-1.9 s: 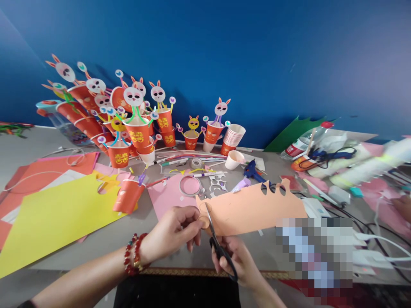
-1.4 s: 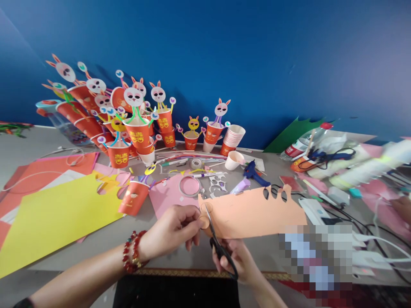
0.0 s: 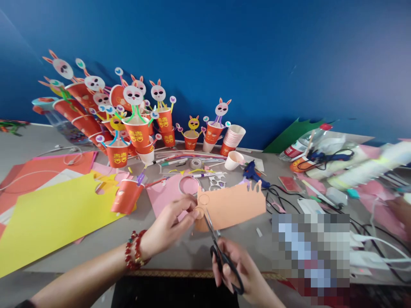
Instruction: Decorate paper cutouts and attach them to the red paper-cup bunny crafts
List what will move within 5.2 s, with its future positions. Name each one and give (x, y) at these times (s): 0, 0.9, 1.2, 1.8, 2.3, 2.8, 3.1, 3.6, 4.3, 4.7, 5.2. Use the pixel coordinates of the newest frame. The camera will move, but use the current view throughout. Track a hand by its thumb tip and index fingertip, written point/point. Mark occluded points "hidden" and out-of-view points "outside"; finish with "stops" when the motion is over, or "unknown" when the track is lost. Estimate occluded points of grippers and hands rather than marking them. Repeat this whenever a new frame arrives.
black-handled scissors: (218, 250) (214, 244) (214, 243) (214, 242) (215, 243) (215, 241) (214, 242) (214, 242) (216, 241) stops
peach paper sheet: (232, 206) (234, 215) (233, 214) (233, 214) (232, 214) (234, 216) (234, 222) (234, 222) (233, 224) (232, 226) (230, 222)
small peach paper circle: (199, 213) (201, 224) (201, 225) (201, 224) (201, 225) (202, 221) stops
left hand: (198, 209)/(198, 219) (201, 220)/(196, 231) (202, 219)/(194, 230) (202, 220)/(193, 231) (202, 220)/(194, 231) (203, 219)/(200, 230) (204, 218)/(198, 231) stops
right hand: (224, 265)/(217, 262) (219, 258)/(214, 256) (219, 259)/(215, 255) (220, 259)/(217, 254) (222, 260)/(219, 253) (218, 256)/(217, 254) (218, 257)/(216, 254) (219, 256)/(217, 254) (222, 258)/(219, 254) (224, 259)/(222, 254) (224, 255)/(221, 251)

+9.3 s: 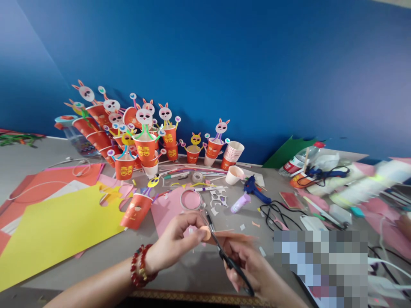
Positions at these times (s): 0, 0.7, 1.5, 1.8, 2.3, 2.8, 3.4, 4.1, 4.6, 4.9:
black-handled scissors: (223, 253) (224, 253) (220, 243) (217, 237) (217, 230) (216, 227) (217, 226) (220, 227) (220, 227) (221, 230)
peach paper sheet: (229, 237) (229, 236) (216, 228) (215, 223) (214, 219) (209, 221) (207, 223) (207, 225) (208, 226) (210, 222)
small peach paper circle: (205, 233) (206, 232) (198, 220) (198, 216) (198, 212) stops
left hand: (209, 228)/(204, 240) (207, 226)/(203, 236) (200, 214)/(197, 223) (200, 210)/(197, 219) (200, 205)/(197, 216) (199, 204)/(196, 214) stops
right hand: (221, 272)/(226, 265) (221, 271)/(230, 265) (218, 256)/(224, 257) (219, 247)/(224, 250) (220, 239)/(224, 245) (220, 233)/(222, 243) (223, 233)/(224, 240) (225, 234)/(227, 243) (225, 234)/(227, 244) (217, 239)/(231, 240)

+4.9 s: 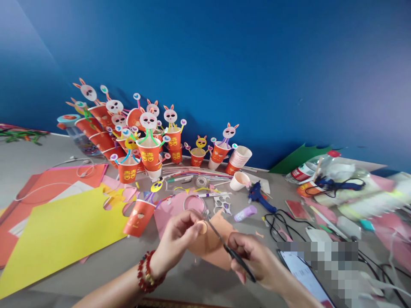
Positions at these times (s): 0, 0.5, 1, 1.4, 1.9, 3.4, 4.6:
black-handled scissors: (226, 248) (227, 231) (222, 239) (220, 248) (228, 257) (224, 265) (224, 267)
peach paper sheet: (215, 243) (212, 254) (212, 271) (209, 284) (221, 307) (202, 291) (201, 291)
small peach paper circle: (202, 227) (193, 226) (189, 233) (186, 238) hidden hidden hidden
left hand: (202, 221)/(199, 229) (193, 223)/(191, 231) (191, 229)/(188, 235) (184, 233)/(185, 237) (187, 233)/(186, 239) (198, 264)/(201, 259) (195, 265)/(200, 259)
right hand: (222, 259)/(236, 258) (216, 239)/(224, 230) (212, 250)/(223, 241) (212, 261)/(224, 250) (222, 279)/(232, 268) (228, 287)/(225, 281) (223, 284)/(228, 286)

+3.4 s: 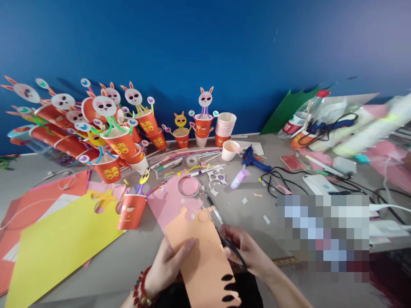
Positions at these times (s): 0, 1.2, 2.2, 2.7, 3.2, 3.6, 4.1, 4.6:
black-handled scissors: (222, 232) (222, 234) (221, 231) (224, 233) (225, 234) (228, 236) (231, 237) (231, 239)
peach paper sheet: (203, 261) (203, 261) (198, 258) (196, 260) (194, 261) (188, 261) (182, 262) (177, 263)
left hand: (194, 239)/(200, 232) (192, 240)/(199, 233) (193, 236)/(199, 233) (192, 237)/(201, 233) (192, 238)/(199, 233) (190, 237)/(198, 233) (187, 237)/(196, 231) (185, 238)/(194, 236)
right hand: (225, 251)/(226, 246) (220, 250)/(230, 249) (223, 249)/(232, 248) (227, 251)/(236, 248) (230, 250)/(238, 248) (229, 250)/(240, 247) (233, 251)/(244, 248) (232, 256)/(245, 250)

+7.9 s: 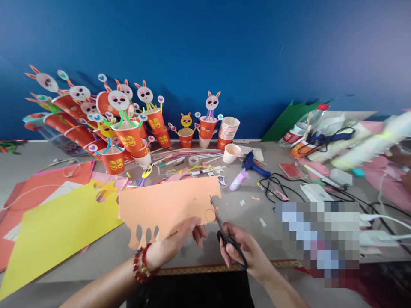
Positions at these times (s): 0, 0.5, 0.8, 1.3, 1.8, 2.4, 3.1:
peach paper sheet: (168, 206) (169, 206) (170, 203) (172, 200) (175, 196) (179, 193) (183, 190)
left hand: (197, 215)/(203, 237) (197, 215)/(203, 236) (195, 215)/(202, 237) (193, 213)/(200, 235) (194, 211)/(199, 234) (197, 210)/(197, 235) (197, 212)/(194, 234)
right hand: (226, 247)/(227, 245) (225, 244)/(226, 243) (225, 246)/(228, 243) (224, 243)/(231, 242) (221, 245)/(234, 241) stops

